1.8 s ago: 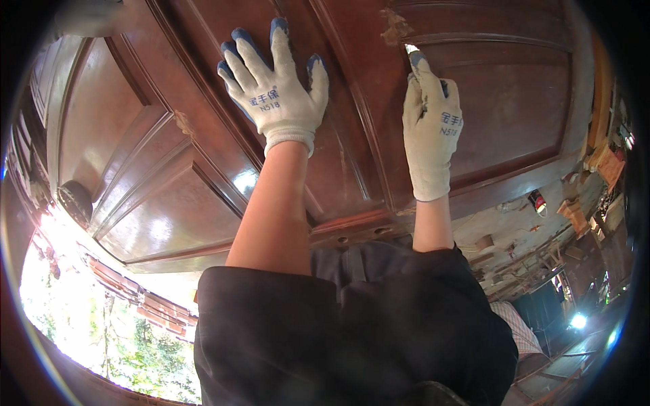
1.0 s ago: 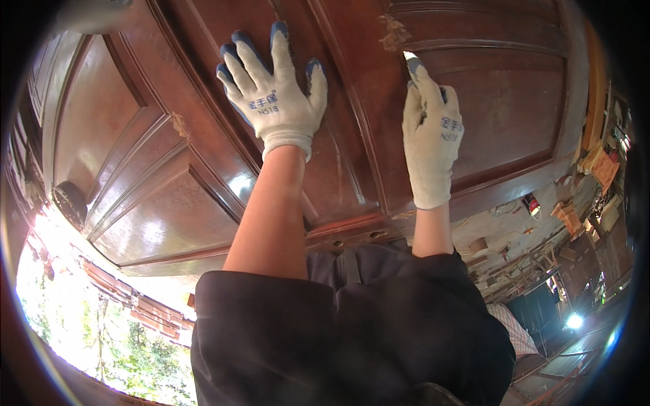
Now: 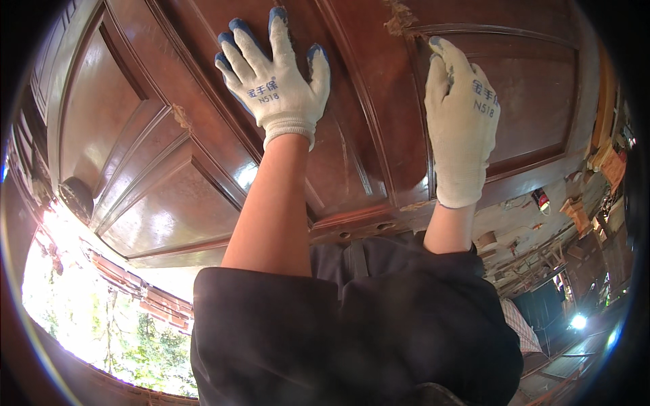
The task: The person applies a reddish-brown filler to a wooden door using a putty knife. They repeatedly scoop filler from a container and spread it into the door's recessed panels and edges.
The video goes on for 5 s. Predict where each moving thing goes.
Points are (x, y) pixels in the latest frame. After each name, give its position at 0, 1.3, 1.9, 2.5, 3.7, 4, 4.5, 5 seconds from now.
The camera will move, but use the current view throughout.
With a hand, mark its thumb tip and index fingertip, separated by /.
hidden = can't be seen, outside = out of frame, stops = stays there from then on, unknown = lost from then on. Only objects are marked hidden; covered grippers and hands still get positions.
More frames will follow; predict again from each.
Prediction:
small metal putty knife: (428, 42) (424, 49) (412, 48) (411, 43) (426, 46) (418, 47) (412, 50) (415, 70)
right hand: (438, 58)/(441, 48) (434, 64)/(435, 51) (417, 65)/(421, 49) (408, 67)/(417, 46) (439, 58)/(439, 53) (428, 54)/(432, 54) (426, 63)/(428, 56) (428, 87)/(430, 67)

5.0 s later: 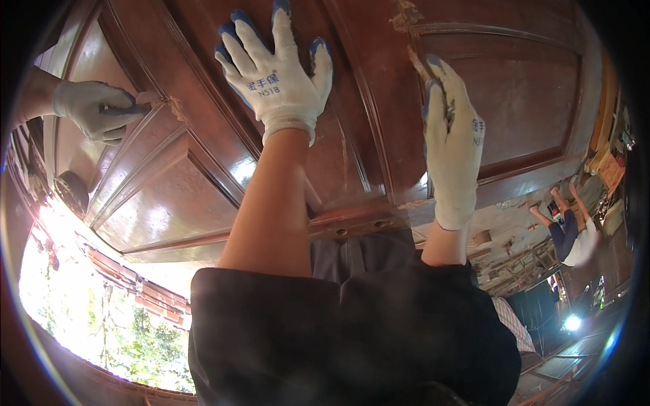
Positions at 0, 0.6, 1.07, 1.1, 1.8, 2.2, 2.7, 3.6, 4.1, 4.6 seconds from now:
small metal putty knife: (419, 67) (429, 44) (429, 44) (429, 43) (438, 62) (459, 120) (434, 236) (342, 304) (456, 264) (560, 221)
left hand: (317, 45)/(280, 6) (317, 46)/(279, 7) (316, 45)/(279, 6) (317, 44)/(279, 5) (317, 45)/(278, 6) (322, 42)/(278, 5) (308, 98)/(281, 53) (192, 194)/(168, 194) (323, 200)/(311, 190) (446, 201)/(444, 185)
right hand: (433, 85)/(434, 65) (439, 64)/(441, 45) (443, 67)/(444, 47) (443, 65)/(444, 45) (449, 82)/(454, 59) (467, 141)/(467, 125) (429, 253)/(432, 241) (351, 309)/(353, 305) (457, 274)/(454, 265) (559, 229)/(556, 221)

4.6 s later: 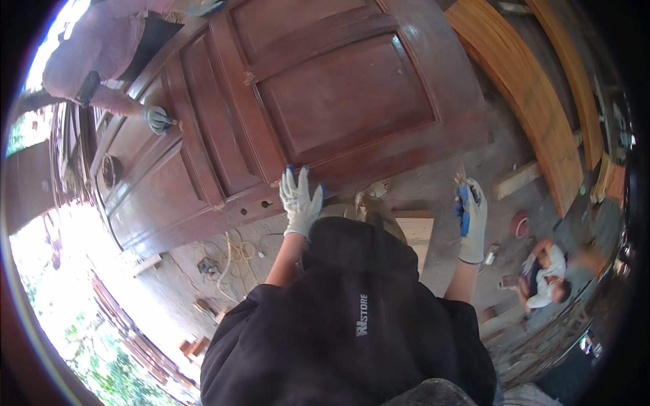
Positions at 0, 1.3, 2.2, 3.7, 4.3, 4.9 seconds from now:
small metal putty knife: (461, 177) (396, 21) (392, 17) (313, 27) hidden hidden
round bowl of reddish-brown filler: (111, 171) (111, 171) (111, 171) (111, 171) (111, 171) (130, 188)
left hand: (319, 188)/(304, 166) (314, 78)/(285, 81) (316, 78)/(285, 78) (320, 50)/(298, 52) (115, 184)/(121, 182) (121, 186)/(126, 179)
right hand: (463, 185)/(459, 180) (405, 30)/(400, 20) (401, 23)/(397, 17) (316, 29)/(317, 30) (157, 173)/(156, 171) (159, 172)/(157, 170)

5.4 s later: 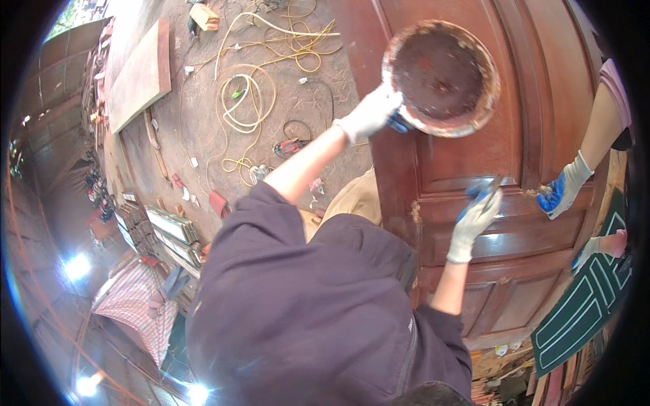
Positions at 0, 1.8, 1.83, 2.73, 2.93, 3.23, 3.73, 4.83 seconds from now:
small metal putty knife: (495, 186) (471, 117) (471, 116) (465, 110) (464, 106) (491, 189) (436, 335) (474, 334)
round bowl of reddish-brown filler: (441, 78) (475, 118) stops
left hand: (402, 94)/(404, 94) (370, 81)/(346, 70) (371, 82)/(346, 71) (373, 82)/(349, 72) (366, 79)/(343, 69) (376, 69)/(363, 58) (450, 207)/(462, 206) (488, 302)/(501, 293)
right hand: (490, 187)/(484, 182) (484, 119)/(483, 121) (484, 119)/(483, 122) (476, 108)/(477, 111) (475, 114)/(473, 114) (496, 208)/(489, 200) (426, 341)/(430, 335) (465, 336)/(472, 338)

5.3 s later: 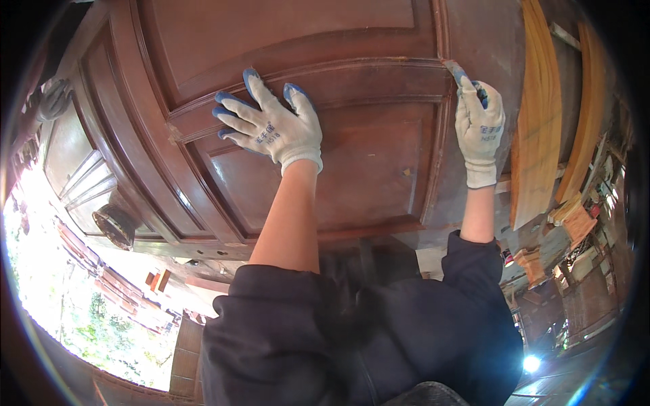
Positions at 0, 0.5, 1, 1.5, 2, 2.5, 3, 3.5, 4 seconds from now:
right hand: (461, 94)/(460, 76) (467, 95)/(462, 75) (476, 91)/(469, 66) (473, 99)/(464, 72) (468, 98)/(466, 73) (468, 97)/(465, 74) (472, 92)/(469, 71) (472, 82)/(466, 60) (470, 89)/(468, 66)

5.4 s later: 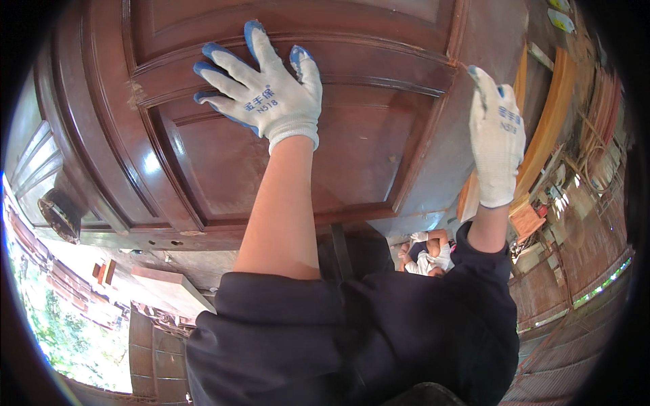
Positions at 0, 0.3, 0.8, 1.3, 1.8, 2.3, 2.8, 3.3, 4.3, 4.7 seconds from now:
small metal putty knife: (464, 68) (461, 68) (457, 69) (457, 68) (474, 92) (476, 124) (474, 135) (453, 105) outside outside
right hand: (479, 94)/(478, 71) (474, 93)/(473, 72) (471, 89)/(471, 72) (473, 86)/(472, 71) (485, 112)/(480, 98) (477, 144)/(466, 128) (474, 149)/(467, 138) (461, 117)/(448, 104) outside outside

